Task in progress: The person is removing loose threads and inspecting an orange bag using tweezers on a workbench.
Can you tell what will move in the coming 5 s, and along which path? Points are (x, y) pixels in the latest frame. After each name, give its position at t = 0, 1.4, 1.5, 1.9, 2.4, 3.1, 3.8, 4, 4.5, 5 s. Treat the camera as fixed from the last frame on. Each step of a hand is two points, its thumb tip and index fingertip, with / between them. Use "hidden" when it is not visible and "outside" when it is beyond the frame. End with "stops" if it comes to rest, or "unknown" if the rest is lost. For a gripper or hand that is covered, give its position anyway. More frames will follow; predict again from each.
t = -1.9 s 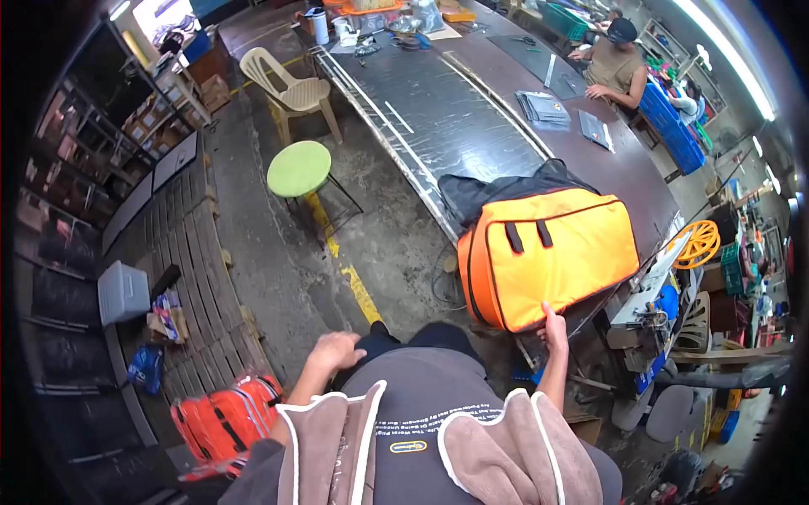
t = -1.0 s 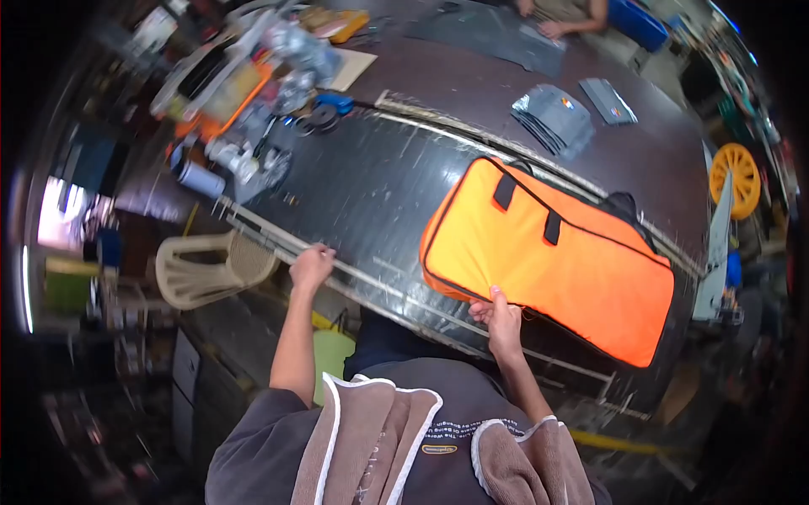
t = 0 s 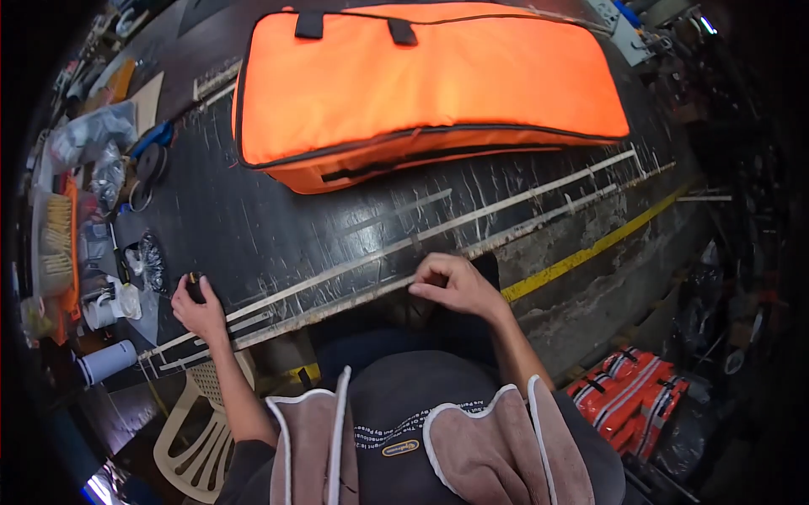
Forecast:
orange bag with black trim: (427, 95) (427, 95) (427, 95) (427, 95) (427, 95) (427, 95) (457, 82) (449, 85) (432, 139) (412, 147)
small metal thread snips (tweezers): (195, 287) (337, 234) (337, 234) (337, 234) (334, 232) (330, 229) (502, 120) (462, 128) (420, 187) (376, 200)
round green stool: hidden hidden hidden hidden hidden (413, 309) (429, 330) stops
left hand: (202, 276)/(185, 273) (342, 353)/(328, 358) (343, 359)/(328, 363) (382, 284)/(358, 295) (380, 295)/(358, 308) (326, 233)/(316, 220) (389, 134)/(385, 113) (382, 145)/(378, 138) (367, 220)/(358, 221) (341, 211)/(324, 209)
right hand: (414, 289)/(423, 285) (423, 348)/(440, 343) (423, 348)/(440, 349) (402, 329)/(401, 331) (379, 327)/(376, 319) (387, 297)/(392, 293) (500, 125)/(498, 115) (458, 127)/(450, 118) (412, 179)/(408, 171) (382, 188)/(382, 180)

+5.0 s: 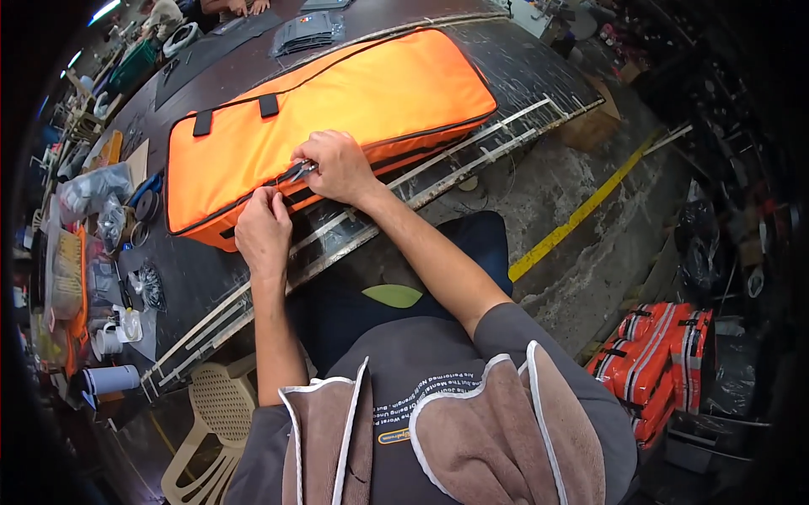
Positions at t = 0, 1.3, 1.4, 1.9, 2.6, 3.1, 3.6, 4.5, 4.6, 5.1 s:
orange bag with black trim: (329, 136) (308, 126) (308, 126) (308, 126) (308, 126) (308, 126) (308, 126) (299, 129) stops
small metal thread snips (tweezers): (300, 170) (310, 175) (312, 172) (305, 181) (303, 186) (304, 188) (318, 199) (280, 200) stops
left hand: (281, 189)/(270, 193) (282, 190)/(285, 187) (284, 190)/(286, 187) unknown
right hand: (305, 164)/(303, 158) (316, 188)/(317, 162) (313, 185)/(318, 166) (304, 188)/(311, 175) (299, 191)/(308, 181) (298, 192)/(306, 181) (311, 211)/(317, 186) (277, 206)/(280, 190) stops

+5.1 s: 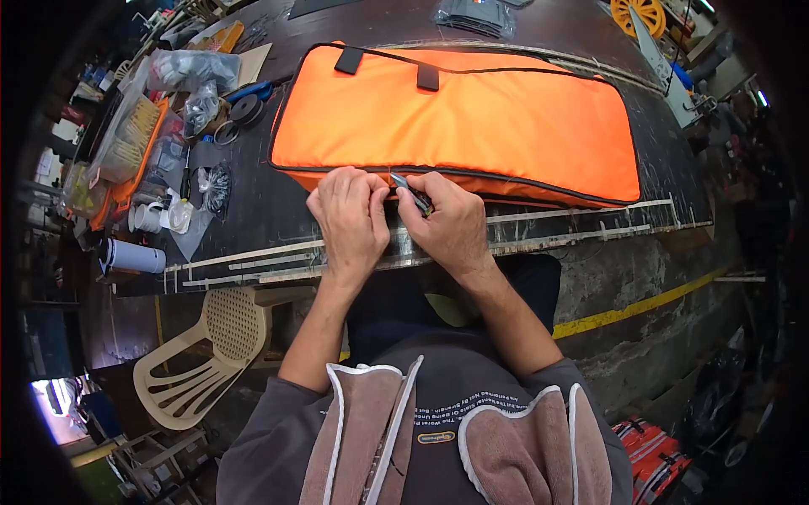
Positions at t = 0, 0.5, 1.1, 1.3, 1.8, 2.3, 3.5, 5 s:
orange bag with black trim: (454, 125) (458, 127) (458, 127) (458, 127) (480, 136) stops
small metal thread snips (tweezers): (412, 193) (410, 189) (413, 186) (457, 213) (543, 242) (544, 213) (529, 197) (529, 208)
left hand: (382, 189)/(375, 185) (384, 191)/(379, 190) (387, 195)/(383, 200) (407, 200)/(400, 206) (503, 182)/(501, 178) (508, 183)/(511, 167) (509, 164)/(503, 161) (493, 173)/(493, 166)
right hand: (403, 192)/(413, 183) (400, 187)/(411, 180) (402, 188)/(415, 181) (448, 215)/(460, 201) (530, 237)/(545, 228) (534, 208)/(548, 201) (522, 191)/(531, 193) (520, 202)/(532, 197)

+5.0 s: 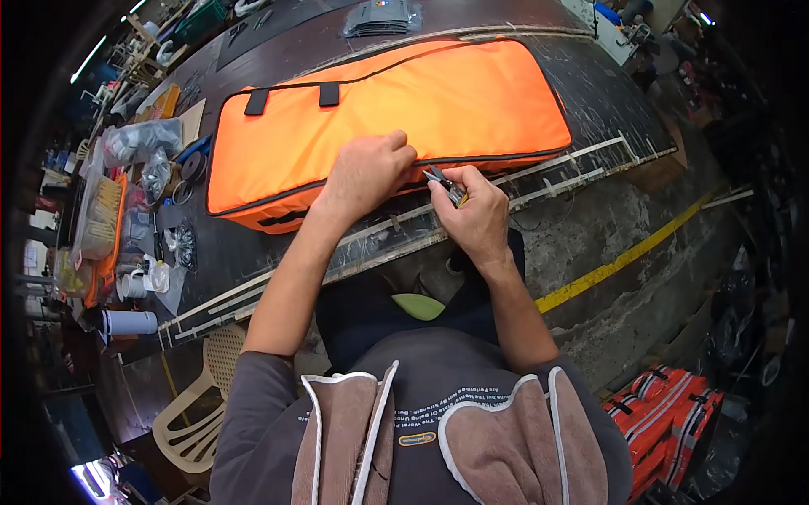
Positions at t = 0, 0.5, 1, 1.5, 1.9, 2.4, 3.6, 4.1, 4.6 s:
small metal thread snips (tweezers): (446, 186) (439, 177) (437, 186) (451, 195) (445, 193) (436, 177) (437, 178) (434, 179) (428, 182)
left hand: (403, 163)/(403, 157) (402, 163)/(398, 161) (404, 174)/(399, 167) (405, 156)/(395, 156) (407, 158)/(404, 156) (409, 152)/(404, 161) (407, 152)/(404, 161) (405, 149)/(403, 158) (395, 142)/(393, 156)
right hand: (434, 183)/(448, 174) (429, 177)/(440, 166) (427, 185)/(440, 176) (441, 193)/(453, 183) (435, 189)/(449, 180) (426, 171)/(437, 170) (426, 173)/(438, 173) (424, 175)/(436, 175) (419, 178)/(430, 177)

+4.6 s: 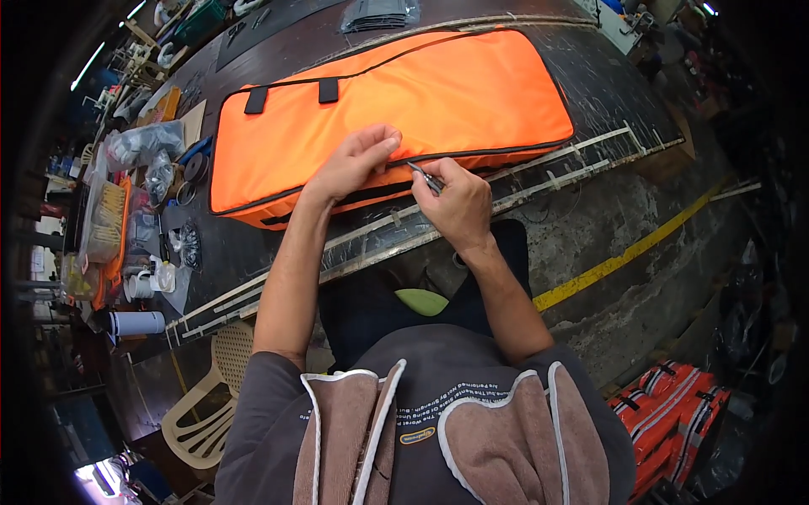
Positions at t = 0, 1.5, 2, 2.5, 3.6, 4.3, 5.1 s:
small metal thread snips (tweezers): (427, 178) (448, 182) (449, 174) (444, 168) (432, 162) (432, 165) (454, 174)
left hand: (392, 138)/(391, 152) (401, 158)/(397, 152) (406, 148)/(403, 146) (401, 145)/(406, 140) (400, 145)/(401, 140) (394, 144)/(392, 141) (402, 146)/(401, 142)
right hand: (417, 174)/(429, 172) (438, 181)/(450, 174) (438, 175)/(450, 171) (434, 166)/(446, 161) (422, 160)/(434, 154) (423, 163)/(436, 158) (445, 173)/(454, 166)

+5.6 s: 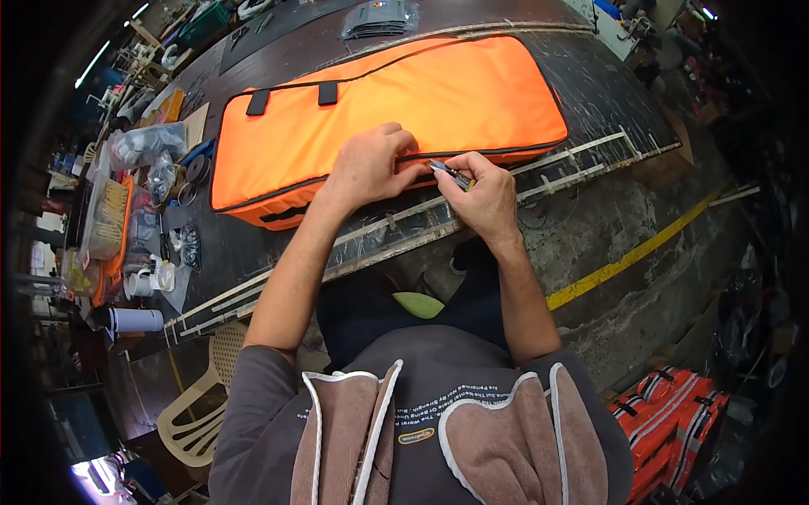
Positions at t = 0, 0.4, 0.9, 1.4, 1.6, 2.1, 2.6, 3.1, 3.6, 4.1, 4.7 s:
orange bag with black trim: (389, 126) (387, 128) (387, 128) (387, 128) (391, 130) (386, 123) (370, 129) (380, 117) (401, 117) (394, 124) (395, 128)
small metal thread snips (tweezers): (450, 174) (444, 168) (442, 168) (519, 189) (515, 189) (566, 194) (483, 195) (449, 198) (400, 203) (375, 223) hidden
left hand: (412, 161)/(406, 149) (409, 146)/(403, 147) (391, 132)/(391, 136) (399, 155)/(395, 146) (411, 165)/(415, 154) (339, 182)/(333, 177) (211, 209)/(208, 199) (260, 204)/(263, 203) (344, 218)/(344, 214) (338, 219)/(336, 216) (340, 220)/(339, 218)
right hand: (440, 172)/(450, 165) (433, 165)/(443, 160) (430, 163)/(442, 160) (503, 179)/(518, 170) (498, 181)/(509, 176) (547, 178)/(552, 180) (464, 184)/(475, 197) (519, 122)/(520, 141) (382, 207)/(388, 176) (363, 220)/(361, 211) (357, 217)/(355, 212)

